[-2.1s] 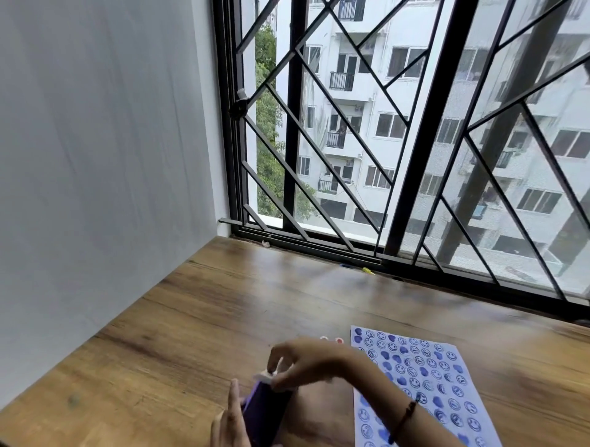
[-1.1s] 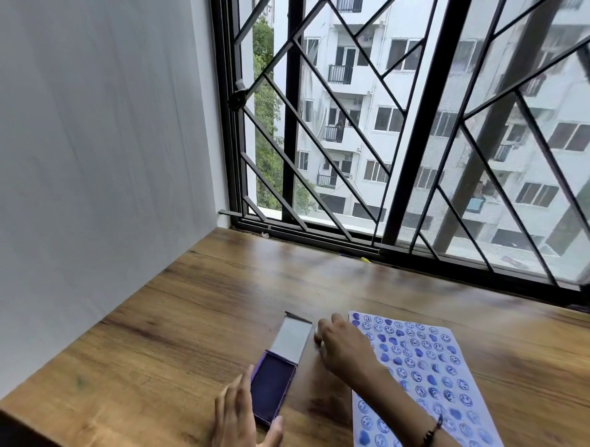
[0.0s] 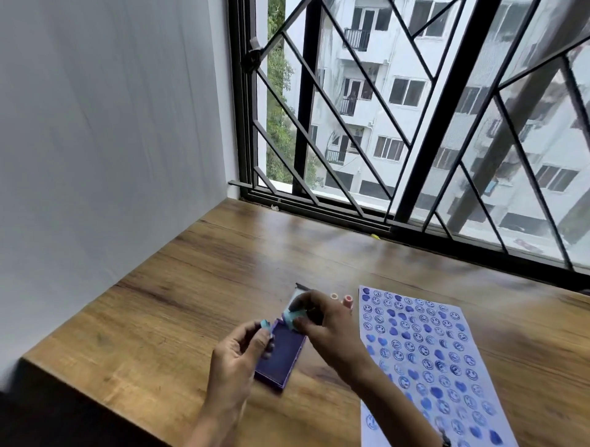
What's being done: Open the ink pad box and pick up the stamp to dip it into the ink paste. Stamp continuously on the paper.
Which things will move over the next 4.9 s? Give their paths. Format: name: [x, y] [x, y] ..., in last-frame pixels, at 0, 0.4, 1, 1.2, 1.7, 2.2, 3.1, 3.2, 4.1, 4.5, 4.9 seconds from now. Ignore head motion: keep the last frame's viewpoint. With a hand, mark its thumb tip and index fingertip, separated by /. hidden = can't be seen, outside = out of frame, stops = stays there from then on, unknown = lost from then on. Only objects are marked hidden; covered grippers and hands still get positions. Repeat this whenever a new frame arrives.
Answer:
teal stamp: [293, 318] [277, 351] [274, 346] [279, 346] [289, 338] [278, 353] [502, 446] [499, 446] outside outside outside
teal stamp cap: [265, 325] [245, 350] [241, 348] [242, 349] [245, 349] [250, 352] outside outside outside outside outside
left hand: [266, 333]/[271, 330] [248, 354]/[248, 350] [245, 354]/[245, 348] [246, 352]/[245, 346] [248, 353]/[246, 346] [253, 355]/[249, 349] outside outside outside outside outside
right hand: [295, 320]/[288, 315] [290, 355]/[278, 347] [283, 345]/[272, 338] [286, 343]/[278, 336] [296, 333]/[287, 331] [282, 359]/[274, 356] outside/[495, 434] outside/[493, 436] outside/[481, 433] outside/[480, 438] outside

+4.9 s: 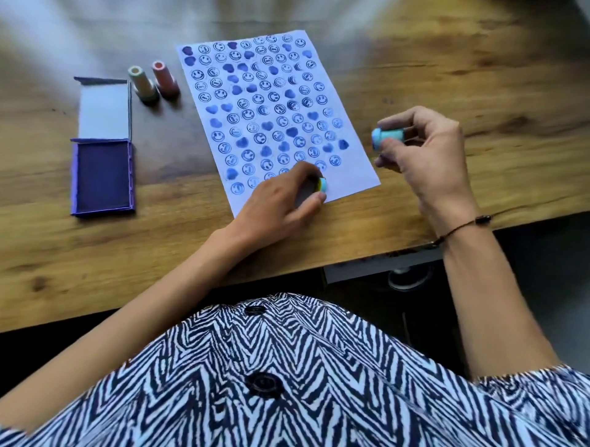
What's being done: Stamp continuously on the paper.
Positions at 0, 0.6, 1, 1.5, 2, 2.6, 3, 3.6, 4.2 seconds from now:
teal stamp: [386, 137] [342, 146] [44, 150] [43, 179] [152, 94] [353, 148] [341, 157] [332, 162] [369, 142]
teal stamp cap: [322, 185] [297, 168] [108, 201] [61, 210] [159, 142] [336, 188] [329, 190] stops
left hand: [324, 190]/[320, 173] [301, 175]/[296, 161] [94, 197]/[104, 197] [45, 207]/[60, 207] [157, 138]/[169, 141] [340, 190]/[329, 180] [334, 192]/[322, 182] [330, 182]/[320, 178] [332, 188]/[321, 179]
right hand: [380, 142]/[380, 128] [336, 148]/[338, 136] [97, 140]/[82, 137] [94, 160]/[76, 165] [173, 119]/[167, 103] [344, 158]/[349, 146] [341, 162]/[336, 153] [345, 165]/[335, 157] [367, 147]/[361, 136]

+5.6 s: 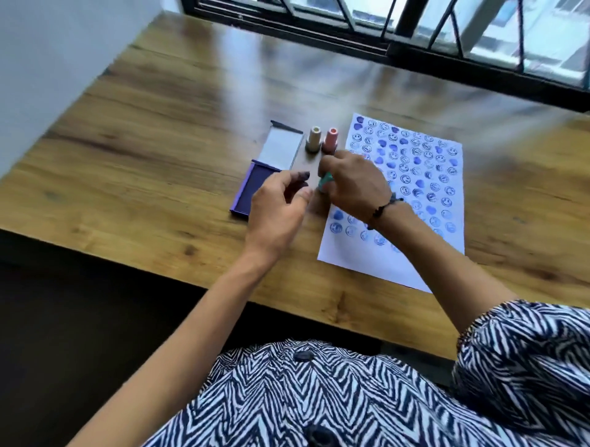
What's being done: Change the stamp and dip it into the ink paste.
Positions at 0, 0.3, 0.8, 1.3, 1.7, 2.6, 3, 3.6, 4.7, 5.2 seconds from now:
pink stamp: [330, 140] [330, 140] [289, 173] [260, 174] [256, 181] [259, 176] [265, 181] hidden hidden hidden
pink stamp cap: hidden hidden [275, 178] [235, 192] [234, 199] [243, 200] stops
left hand: [307, 185]/[306, 168] [302, 192]/[302, 175] [277, 186]/[277, 171] [234, 191]/[241, 194] [240, 200]/[242, 201] [244, 205]/[244, 202] [242, 205]/[241, 203] [241, 204]/[243, 204] stops
right hand: [327, 178]/[321, 168] [321, 125]/[333, 113] [277, 175]/[279, 168] [260, 175]/[254, 173] [258, 172]/[249, 171] [259, 167]/[258, 167] [266, 172]/[270, 170] [261, 143]/[270, 142] [267, 161]/[273, 163] [266, 188]/[265, 182]

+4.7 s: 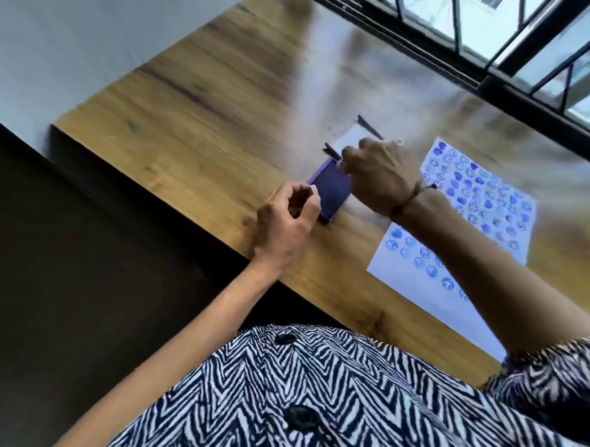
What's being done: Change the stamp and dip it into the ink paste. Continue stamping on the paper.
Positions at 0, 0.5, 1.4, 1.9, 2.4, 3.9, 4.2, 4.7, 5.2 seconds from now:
pink stamp: hidden hidden [326, 188] [441, 225] [535, 341] [502, 332] [569, 374] [536, 363] [413, 216]
pink stamp cap: [313, 190] [310, 189] [355, 225] [383, 248] [474, 339] [467, 326] [465, 324] [466, 320] [357, 232]
left hand: [314, 191]/[311, 190] [311, 189]/[307, 190] [297, 187]/[298, 192] [388, 257]/[381, 246] [484, 345]/[478, 324] [483, 337]/[463, 316] [475, 332]/[461, 315] [478, 326]/[465, 311] [352, 223]/[365, 235]
right hand: [348, 158]/[351, 162] [335, 184]/[335, 177] [342, 189]/[347, 189] [434, 220]/[437, 221] [543, 338]/[532, 334] [504, 330]/[502, 327] [563, 363]/[563, 367] [530, 350]/[542, 357] [421, 207]/[413, 206]

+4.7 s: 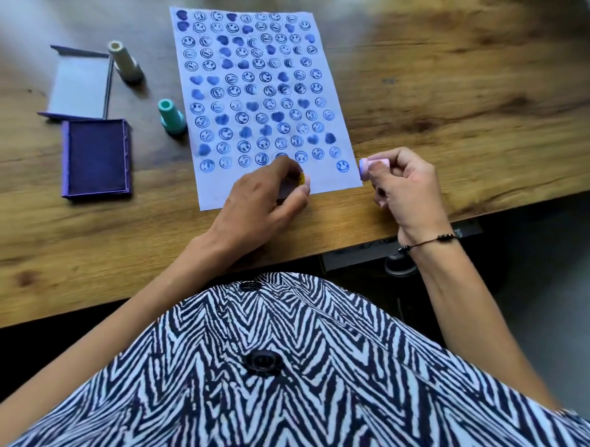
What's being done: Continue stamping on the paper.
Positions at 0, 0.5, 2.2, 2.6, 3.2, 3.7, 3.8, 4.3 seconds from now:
pink stamp: [373, 168] [154, 131] hidden hidden hidden hidden hidden hidden
pink stamp cap: [304, 181] [136, 190] [72, 216] [70, 217] [73, 221] [70, 218] [69, 218] [94, 210]
left hand: [311, 179]/[302, 173] [125, 185]/[142, 188] [56, 213]/[74, 213] [58, 212]/[75, 214] [56, 215]/[70, 219] [57, 212]/[72, 218] [60, 212]/[72, 218] [84, 205]/[99, 207]
right hand: [366, 160]/[371, 160] [148, 115]/[144, 119] unknown

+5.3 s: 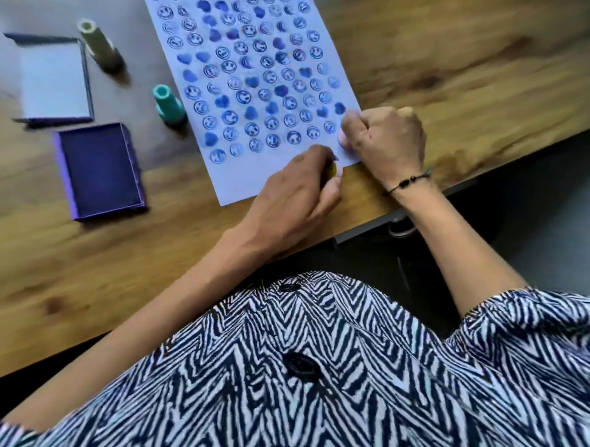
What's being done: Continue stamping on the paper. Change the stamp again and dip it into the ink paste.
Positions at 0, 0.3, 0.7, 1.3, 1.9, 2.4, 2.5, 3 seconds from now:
pink stamp: [344, 138] [340, 147] [356, 132] [386, 103] [337, 144] [233, 138] [211, 131] [163, 123]
pink stamp cap: [336, 170] [329, 167] [322, 162] [322, 160] [296, 146] [225, 142] [202, 136] hidden
left hand: [341, 172]/[333, 155] [335, 163]/[323, 157] [327, 161]/[317, 156] [324, 156]/[318, 153] [298, 149]/[297, 142] [228, 146]/[226, 120] [203, 141]/[201, 120] [125, 119]/[120, 100]
right hand: [346, 104]/[344, 130] [336, 109]/[352, 129] [334, 113]/[358, 133] [402, 60]/[369, 104] [342, 102]/[322, 156] [231, 93]/[222, 157] [208, 87]/[207, 161] [136, 77]/[180, 119]

